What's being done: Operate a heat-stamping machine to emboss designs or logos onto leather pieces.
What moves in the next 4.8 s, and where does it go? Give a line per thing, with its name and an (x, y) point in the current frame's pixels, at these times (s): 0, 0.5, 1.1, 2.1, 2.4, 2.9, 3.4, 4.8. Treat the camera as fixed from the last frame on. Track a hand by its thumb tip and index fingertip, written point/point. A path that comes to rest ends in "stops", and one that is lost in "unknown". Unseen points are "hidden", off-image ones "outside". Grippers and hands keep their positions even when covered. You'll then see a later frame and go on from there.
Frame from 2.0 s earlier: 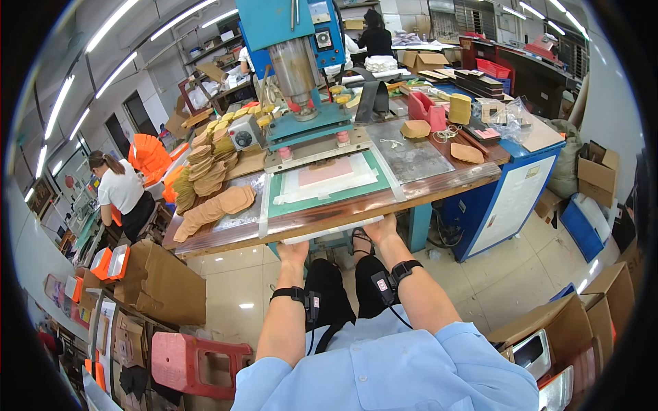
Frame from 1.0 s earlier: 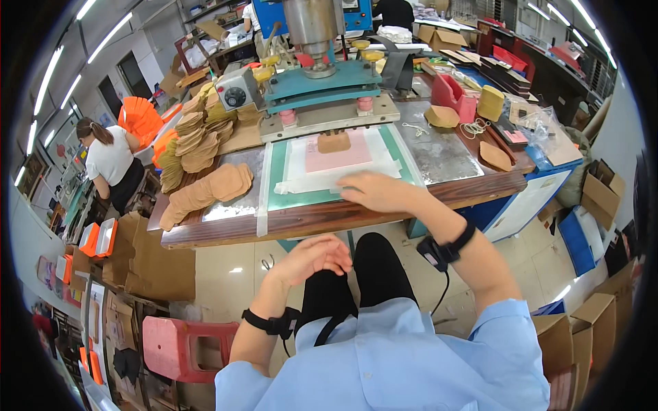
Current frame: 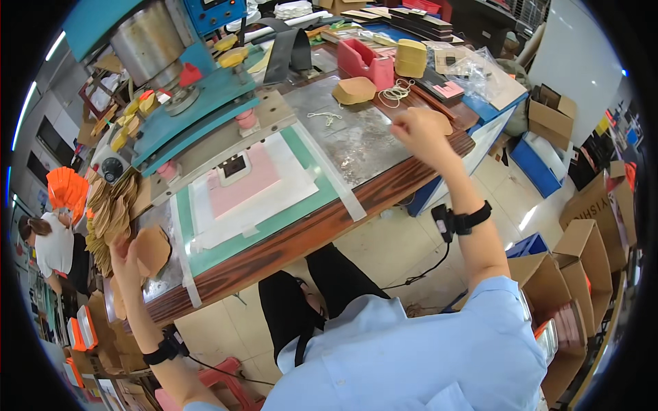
tan leather piece: (440, 122) (405, 127) (247, 189) (230, 170) stops
left hand: (132, 241)/(127, 231) (218, 258)/(220, 245) (267, 238)/(256, 207) (248, 203)/(234, 181) (251, 203)/(238, 181) (247, 204)/(234, 182) (240, 200)/(229, 183) (224, 263)/(231, 251)
right hand: (393, 131)/(397, 127) (395, 118)/(401, 126) (284, 216)/(271, 202) (263, 188)/(251, 175) (265, 187)/(253, 173) (263, 188)/(252, 173) (267, 178)/(257, 172) (337, 193)/(322, 192)

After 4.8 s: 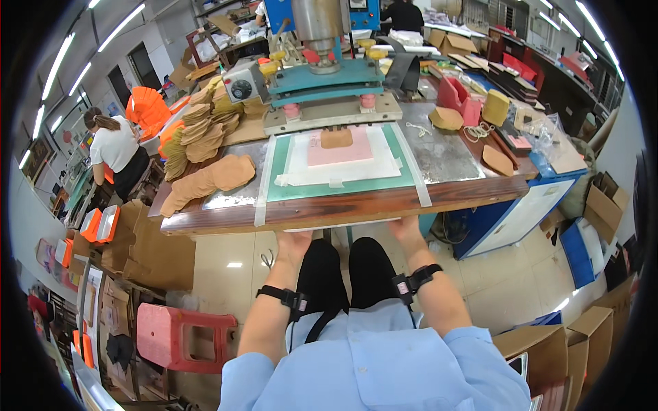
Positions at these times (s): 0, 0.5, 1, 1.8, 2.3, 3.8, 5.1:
left hand: (287, 215)/(298, 208) (280, 206)/(290, 197) (279, 205)/(289, 195) unknown
right hand: (406, 194)/(394, 189) (403, 189)/(392, 181) (402, 191)/(388, 181) (401, 190)/(387, 180) (401, 190)/(388, 180) (399, 191)/(388, 180) (381, 230)/(372, 233)

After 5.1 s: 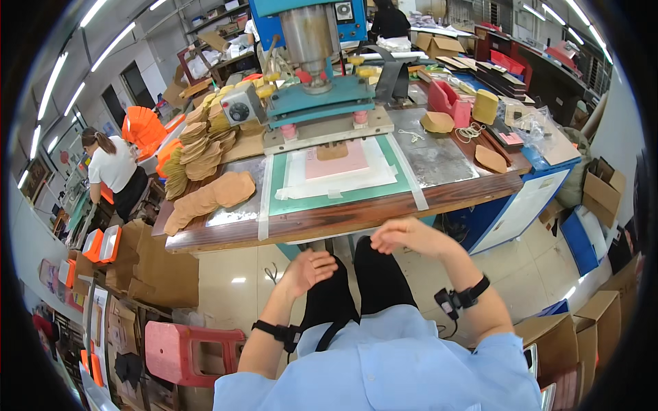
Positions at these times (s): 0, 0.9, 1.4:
tan leather piece: (332, 151) (267, 183) (240, 179)
tan leather piece: (490, 159) (490, 159) (478, 152)
left hand: (310, 249)/(326, 254) (252, 182)/(253, 180) (279, 191)/(279, 180)
right hand: (382, 235)/(373, 238) (407, 172)/(403, 167) (475, 149)/(478, 156)

